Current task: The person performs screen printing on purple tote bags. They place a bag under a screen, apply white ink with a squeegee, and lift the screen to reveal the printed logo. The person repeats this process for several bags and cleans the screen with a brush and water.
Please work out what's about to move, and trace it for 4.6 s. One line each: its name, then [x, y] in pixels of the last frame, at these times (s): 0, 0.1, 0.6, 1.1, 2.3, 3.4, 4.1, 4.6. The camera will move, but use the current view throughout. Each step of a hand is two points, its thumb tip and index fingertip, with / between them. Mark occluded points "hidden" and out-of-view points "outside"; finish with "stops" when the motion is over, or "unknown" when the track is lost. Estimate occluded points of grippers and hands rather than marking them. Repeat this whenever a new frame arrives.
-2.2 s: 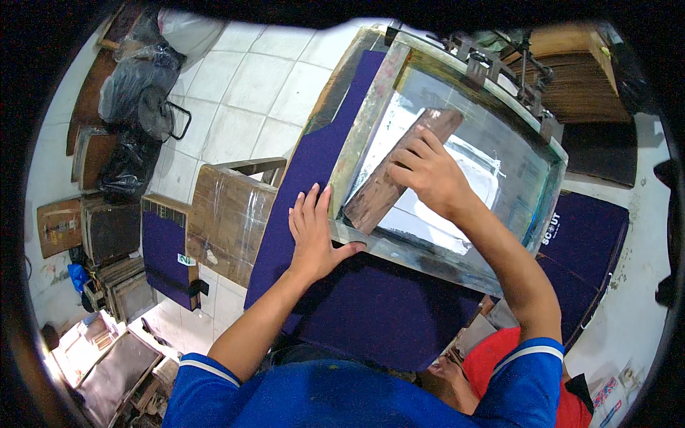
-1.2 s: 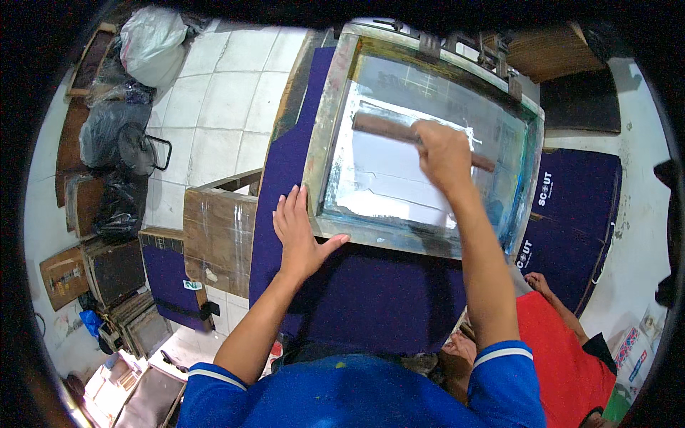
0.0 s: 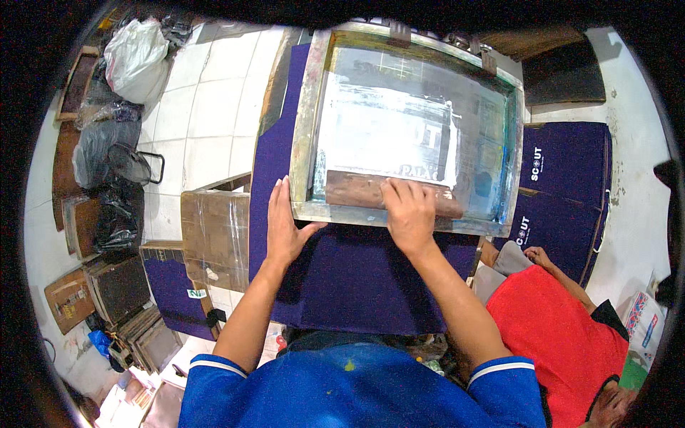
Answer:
wooden squeegee: [392, 196] [392, 194] [400, 197] hidden [468, 72] [380, 213] stops
framed printing screen: [411, 128] [410, 127] [412, 131] hidden [466, 81] [397, 133] [410, 123] [402, 128]
blue cord with black block: hidden hidden hidden hidden hidden [454, 257] [560, 390] [391, 235]
right hand: [394, 198]/[387, 185] [393, 199]/[387, 184] [394, 212]/[415, 190] unknown

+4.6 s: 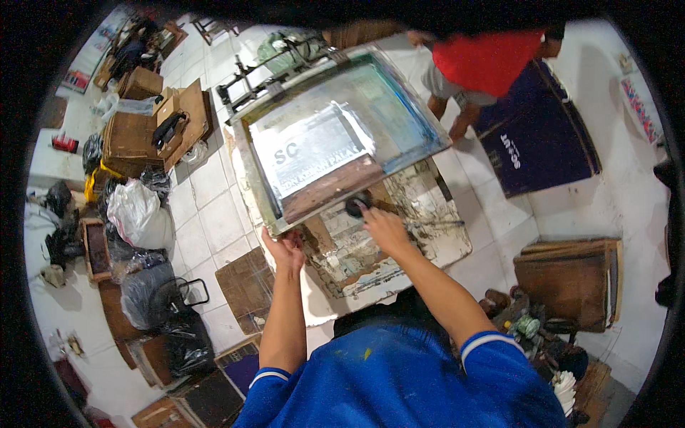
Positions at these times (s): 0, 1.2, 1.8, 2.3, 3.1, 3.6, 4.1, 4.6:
blue cord with black block: [362, 205] [395, 217] stops
spray bottle with purple nozzle: hidden hidden [500, 176] [471, 166] [444, 147] [462, 163] [478, 183] [402, 205]
left hand: [261, 227]/[281, 219] [320, 250]/[297, 250] [352, 227]/[319, 225] [366, 225]/[323, 221] unknown
right hand: [369, 227]/[364, 208] [389, 231]/[388, 223] [490, 172]/[493, 162] [458, 165]/[454, 154] [429, 151]/[431, 144] [448, 167]/[444, 158] [472, 187]/[477, 182] [400, 217]/[393, 211]

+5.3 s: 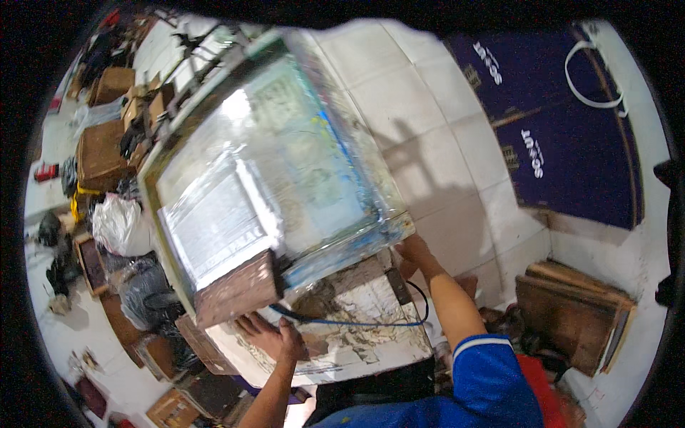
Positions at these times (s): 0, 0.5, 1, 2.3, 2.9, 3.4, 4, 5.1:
wooden squeegee: [238, 289] [238, 289] [238, 289] [238, 289] [238, 289] [238, 289] [232, 294] [206, 242]
white ink tub: hidden hidden hidden hidden hidden [287, 418] [287, 418] [291, 357]
left hand: [283, 318]/[246, 309] [296, 304]/[258, 294] [295, 302]/[259, 292] [436, 326]/[430, 328] [456, 319]/[454, 317] [395, 358]/[393, 351] [377, 340]/[371, 336] [305, 341]/[293, 358]
right hand: [394, 247]/[396, 236] [482, 317]/[485, 308] [488, 251]/[488, 238] [440, 156]/[436, 149] [428, 142]/[427, 136] [401, 87]/[395, 83] [253, 295]/[226, 281] [213, 232]/[173, 237]

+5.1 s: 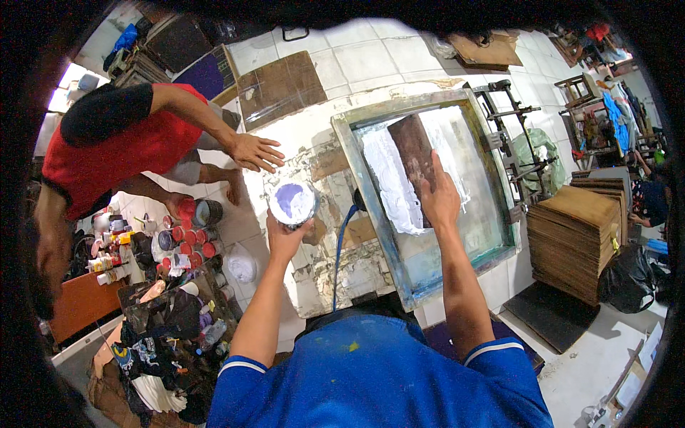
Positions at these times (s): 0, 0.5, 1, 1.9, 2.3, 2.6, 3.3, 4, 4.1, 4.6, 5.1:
wooden squeegee: [417, 169] [420, 174] [423, 190] [393, 193] [421, 176] [407, 165] [387, 177] [492, 178] [492, 179] [452, 193] [432, 206]
left hand: [310, 221]/[284, 200] [318, 222]/[297, 203] [315, 226]/[295, 205] [310, 225]/[282, 209] [313, 228]/[289, 209] [317, 238]/[293, 215] [314, 242]/[289, 229] [305, 242]/[280, 234] [307, 242]/[281, 233] [310, 261]/[292, 236] [286, 303]/[284, 297]
right hand: [425, 182]/[435, 150] [427, 189]/[439, 159] [428, 206]/[442, 177] [406, 197]/[415, 169] [431, 180]/[445, 156] [416, 175]/[426, 147] [400, 179]/[408, 156] [506, 179]/[516, 167] [505, 181]/[513, 169] [465, 205]/[467, 186] [439, 230]/[434, 206]

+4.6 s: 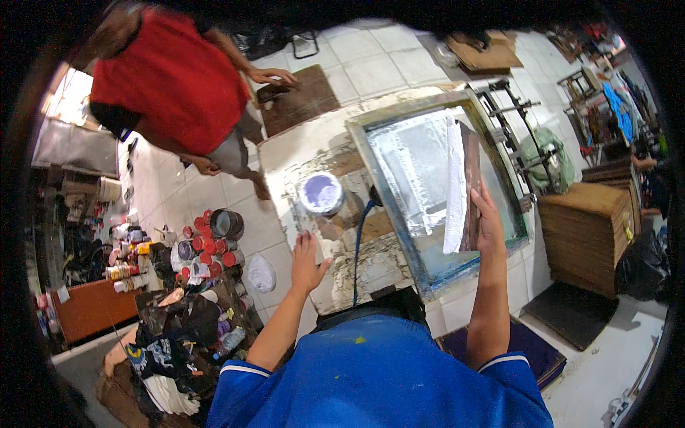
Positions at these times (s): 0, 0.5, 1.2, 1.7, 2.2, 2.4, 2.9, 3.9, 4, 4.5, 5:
wooden squeegee: [461, 185] [436, 201] [426, 197] [428, 212] [440, 236] [453, 230] [425, 233] [258, 279] [249, 284] [204, 314] [206, 276]
left hand: [329, 260]/[312, 235] [306, 303]/[304, 298] [317, 312]/[311, 308] [308, 298]/[304, 293] [313, 302]/[308, 296] [312, 293]/[311, 293] [345, 280]/[348, 276] [228, 264]/[241, 252] [216, 269]/[227, 254] [174, 309]/[174, 293] [165, 280]/[174, 263]
right hand: [473, 191]/[474, 176] [450, 213]/[444, 193] [439, 208]/[430, 185] [442, 224]/[439, 197] [453, 246]/[454, 221] [464, 243]/[461, 215] [443, 240]/[432, 211] [335, 255]/[332, 253] [336, 248]/[335, 245] [327, 263]/[348, 261] [341, 249]/[353, 249]

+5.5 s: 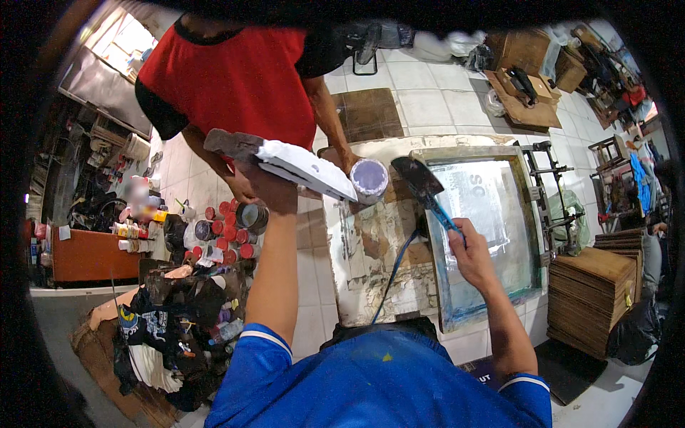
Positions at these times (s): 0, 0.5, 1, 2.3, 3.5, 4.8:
wooden squeegee: [284, 164] [318, 139] [319, 140] [308, 153] [385, 73] [505, 213]
black spatula with blue handle: [433, 201] [419, 175] [415, 183] [395, 197] [387, 169] [387, 169]
left hand: [239, 159]/[251, 145] [295, 123]/[309, 123] [301, 124]/[320, 126] [284, 140]/[308, 132] [375, 17]/[428, 26] [425, 245]/[412, 233]
right hand: [452, 232]/[450, 227] [456, 198]/[457, 199] [449, 201]/[452, 202] [425, 211]/[433, 214] [440, 58]/[407, 84] [510, 224]/[520, 227]

